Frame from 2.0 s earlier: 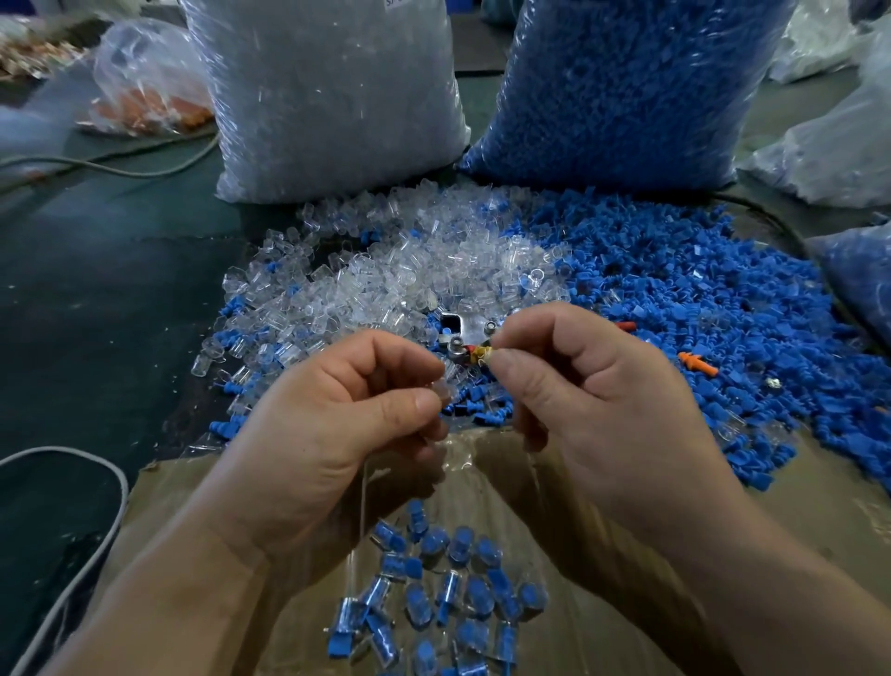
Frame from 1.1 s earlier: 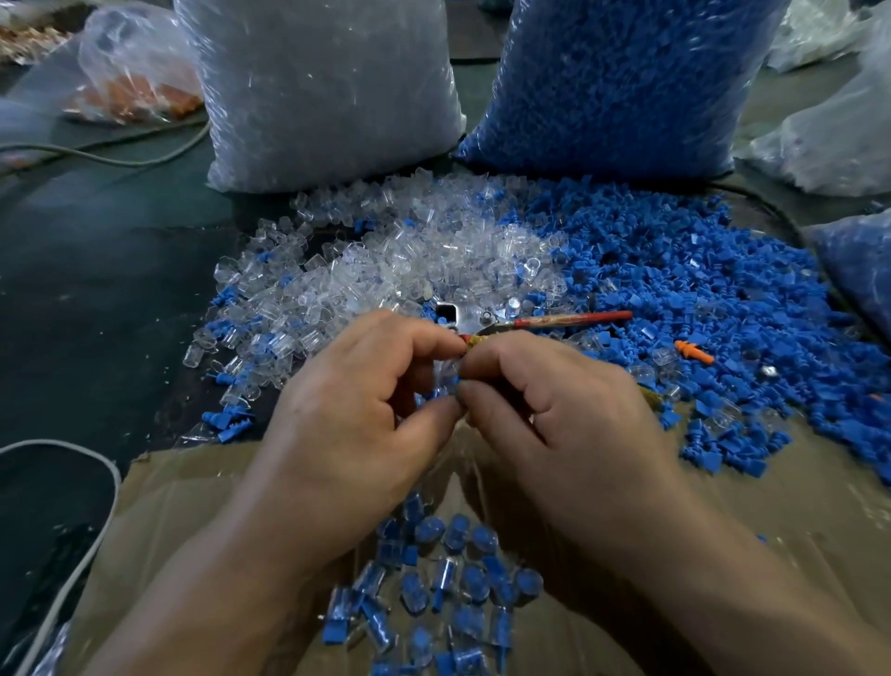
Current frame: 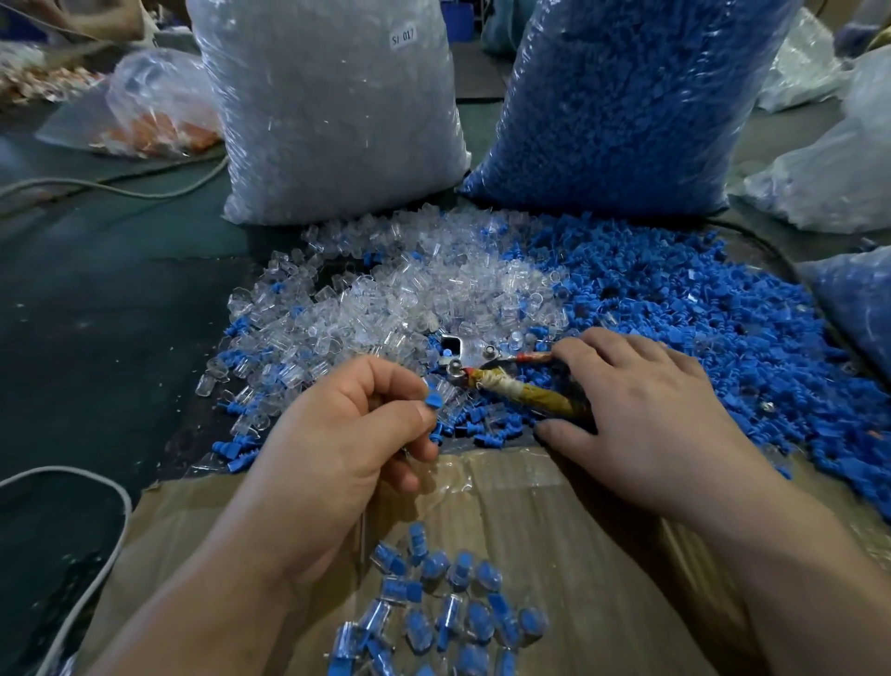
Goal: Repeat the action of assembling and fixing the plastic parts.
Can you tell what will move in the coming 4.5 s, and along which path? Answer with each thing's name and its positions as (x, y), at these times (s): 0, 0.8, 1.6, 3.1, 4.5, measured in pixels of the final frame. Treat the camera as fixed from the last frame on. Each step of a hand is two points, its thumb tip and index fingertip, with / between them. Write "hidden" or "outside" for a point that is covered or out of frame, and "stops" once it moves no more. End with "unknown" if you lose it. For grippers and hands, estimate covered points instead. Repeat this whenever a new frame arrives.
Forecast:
pliers with red and yellow handles: (512, 378) (502, 384) (510, 392) (501, 360) (501, 360)
blue and clear plastic part: (433, 400) (413, 373) (415, 375) (486, 445) (430, 532)
left hand: (423, 416)/(435, 402) (397, 385)/(411, 375) (402, 383)/(421, 370) (488, 465)/(484, 440) (399, 437)/(352, 426)
right hand: (525, 418)/(544, 337) (549, 435)/(517, 370) (530, 445)/(510, 393) (474, 447)/(509, 500) (472, 437)/(476, 455)

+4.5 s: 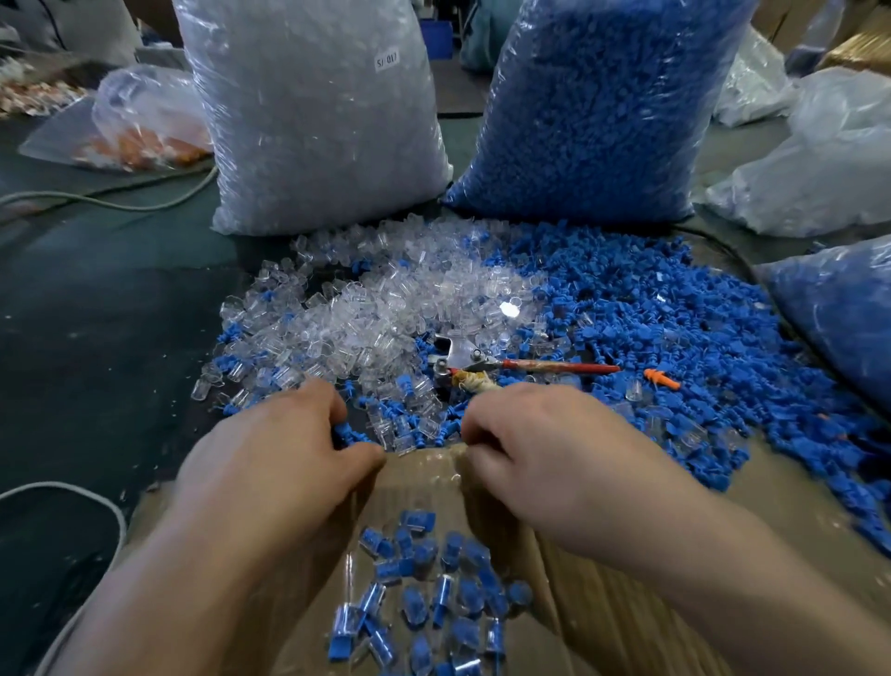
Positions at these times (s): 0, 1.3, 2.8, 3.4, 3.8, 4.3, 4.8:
pliers with red and yellow handles: (498, 369) (498, 369) (498, 369) (498, 369) (498, 369) (483, 377) (511, 307)
blue and clear plastic part: hidden hidden (431, 397) (427, 402) (425, 404) (405, 387) (398, 382)
left hand: (386, 432)/(341, 423) (410, 412)/(419, 360) (430, 399)/(431, 372) (423, 405)/(432, 392) (441, 412)/(427, 396) (403, 413)/(406, 385) (399, 402)/(402, 379)
right hand: (454, 427)/(459, 444) (441, 379)/(427, 375) (440, 413)/(433, 399) (439, 407)/(417, 382) (444, 409)/(418, 396) (490, 415)/(500, 346) (519, 356)/(528, 321)

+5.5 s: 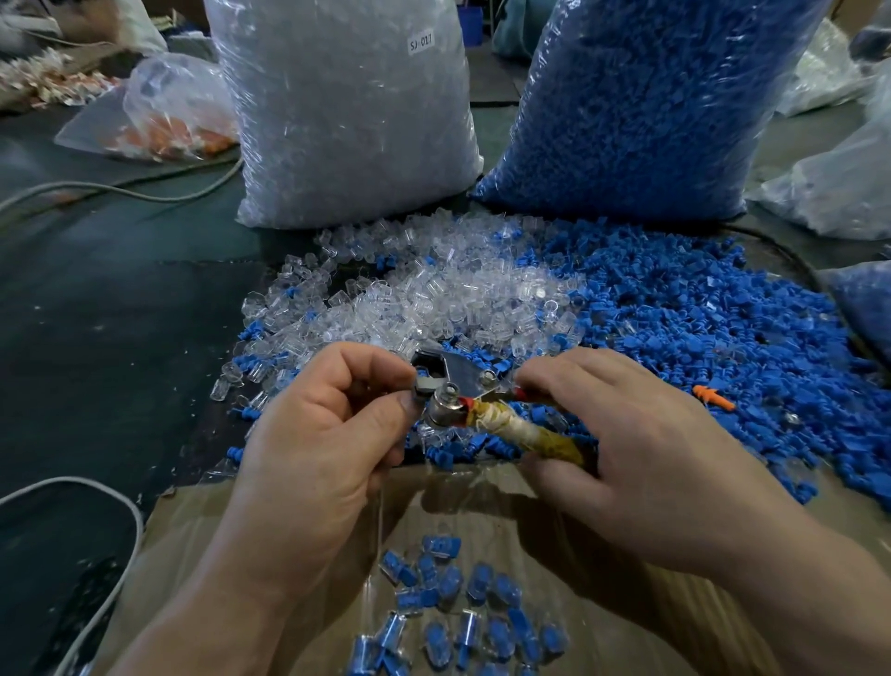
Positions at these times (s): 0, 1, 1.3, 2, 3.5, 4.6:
pliers with red and yellow handles: (504, 414) (528, 384) (539, 376) stops
blue and clear plastic part: (418, 390) (452, 418) (467, 416) (444, 500) (463, 522) (463, 522)
blue and clear plastic part: hidden hidden hidden hidden (438, 415) (458, 405)
left hand: (410, 416)/(421, 383) (449, 422)/(454, 398) (462, 395)/(459, 392) (442, 499)/(452, 475) (448, 428)/(451, 411) (462, 418)/(472, 394)
right hand: (521, 463)/(498, 383) (497, 404)/(519, 365) (486, 432)/(481, 431) (493, 454)/(541, 500) (472, 405)/(476, 417) (471, 397)/(447, 407)

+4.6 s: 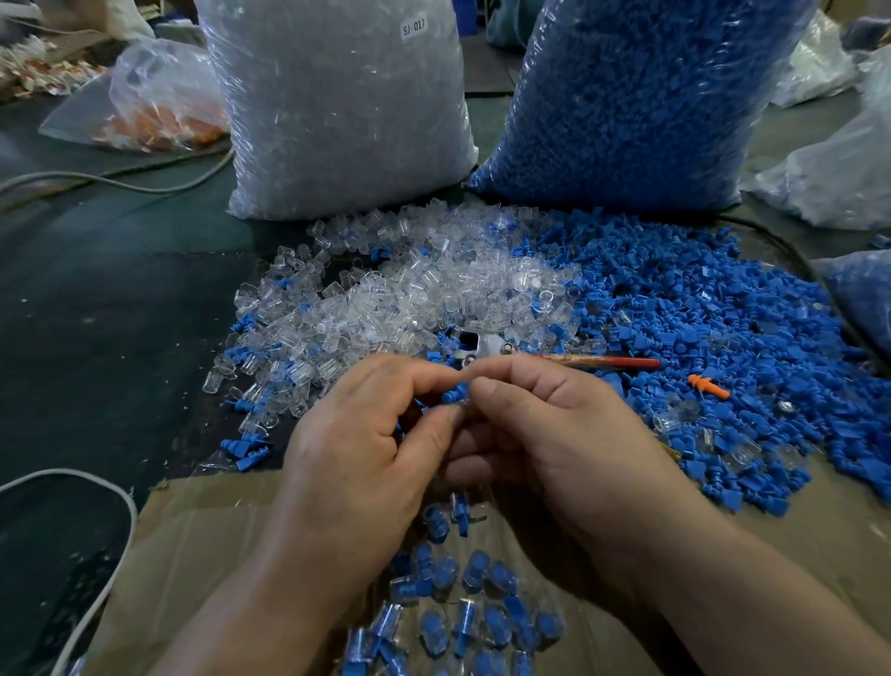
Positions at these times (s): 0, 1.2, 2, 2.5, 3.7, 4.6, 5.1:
pliers with red and yellow handles: (536, 358) (536, 358) (536, 358) (517, 374) (501, 397) (519, 369) (527, 367)
blue and clear plastic part: (454, 394) (442, 393) (461, 401) (431, 395) (409, 382) (440, 403) (464, 399)
left hand: (458, 408)/(468, 383) (431, 391)/(434, 388) (457, 419)/(465, 395) (430, 422)/(425, 390) (400, 404)/(404, 372) (432, 406)/(438, 391) (444, 392)/(456, 382)
right hand: (467, 387)/(443, 397) (491, 388)/(475, 384) (475, 403)/(449, 382) (512, 416)/(523, 319) (516, 448)/(492, 377) (512, 399)/(536, 341) (491, 401)/(488, 412)

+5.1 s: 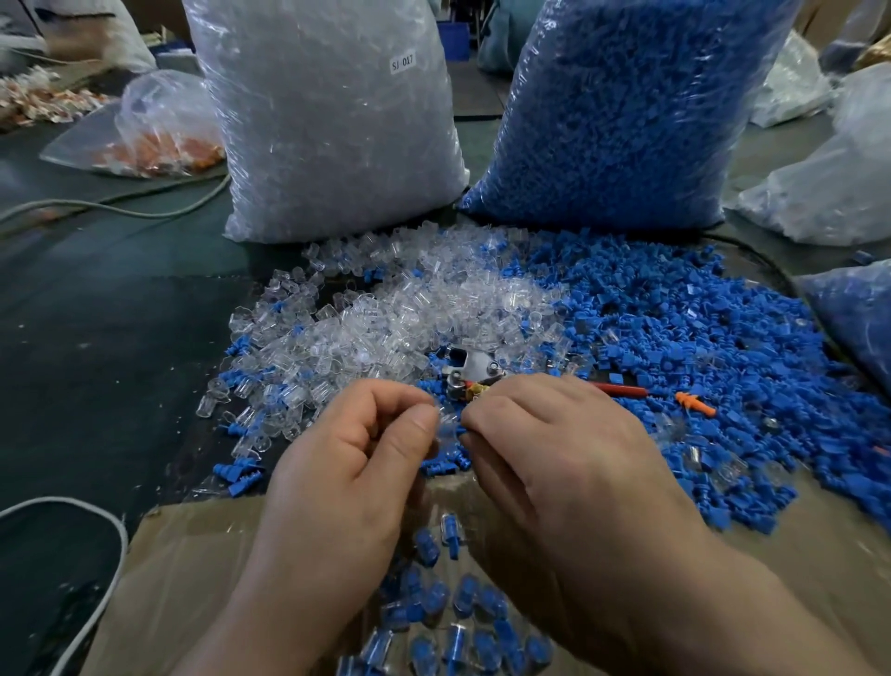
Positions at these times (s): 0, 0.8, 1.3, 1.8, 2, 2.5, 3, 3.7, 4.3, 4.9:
blue and clear plastic part: (448, 425) (415, 509) (425, 553) stops
blue and clear plastic part: hidden hidden hidden hidden hidden hidden hidden (500, 409) (493, 408) (447, 433)
left hand: (424, 422)/(440, 409) (416, 501)/(421, 478) (411, 467)/(401, 459) (436, 454)/(444, 418) (427, 439)/(438, 403) (388, 422)/(380, 396) (400, 429)/(407, 399) (422, 428)/(435, 400) (419, 422)/(430, 403) (445, 437)/(447, 422)
right hand: (474, 427)/(473, 438) (437, 495)/(453, 490) (461, 498)/(482, 504) (459, 449)/(449, 440) (466, 441)/(460, 442) (429, 467)/(441, 460) (482, 417)/(458, 400) (500, 409)/(465, 376) (499, 408)/(470, 404) (461, 431)/(450, 423)

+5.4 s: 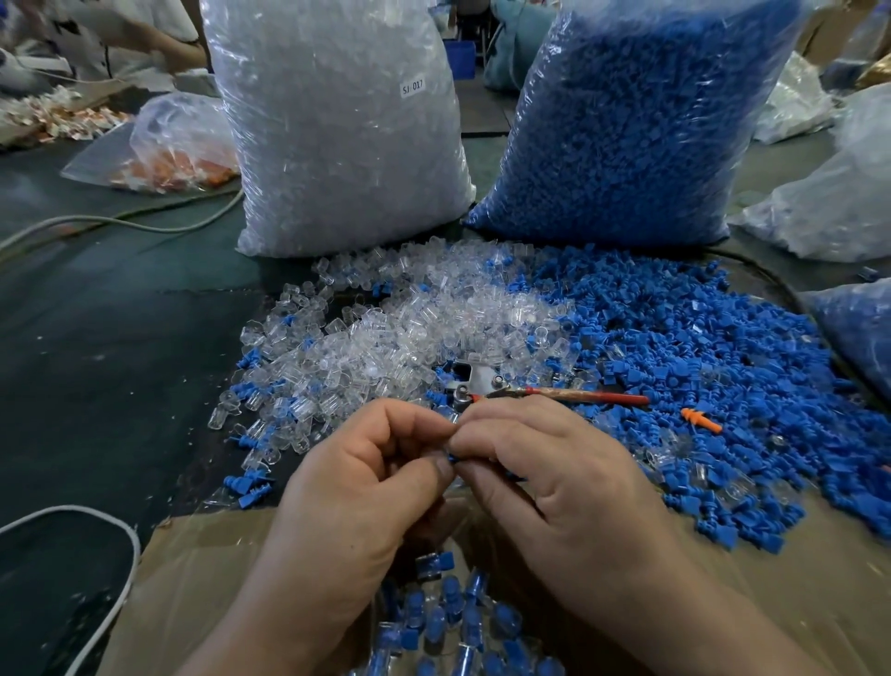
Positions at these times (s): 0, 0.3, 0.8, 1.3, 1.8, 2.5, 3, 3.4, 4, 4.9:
pliers with red and yellow handles: (515, 392) (515, 392) (511, 410) (503, 405) (486, 442) (502, 413) stops
blue and clear plastic part: (451, 456) (445, 445) (426, 437) (405, 414) (404, 422) (398, 428) (451, 454) (441, 441) (428, 511) (445, 567)
left hand: (456, 470)/(461, 435) (446, 460)/(444, 429) (424, 453)/(424, 422) (403, 439)/(405, 404) (402, 441)/(410, 412) (392, 440)/(403, 426) (443, 454)/(458, 435) (419, 421)/(437, 460) (423, 510)/(425, 494) (457, 476)/(439, 439)
right hand: (463, 458)/(445, 446) (465, 462)/(442, 400) (519, 450)/(538, 381) (529, 457)/(517, 396) (527, 492)/(493, 404) (522, 453)/(524, 394) (450, 471)/(461, 455) (461, 462)/(463, 451) (482, 490)/(522, 535) (440, 465)/(460, 451)

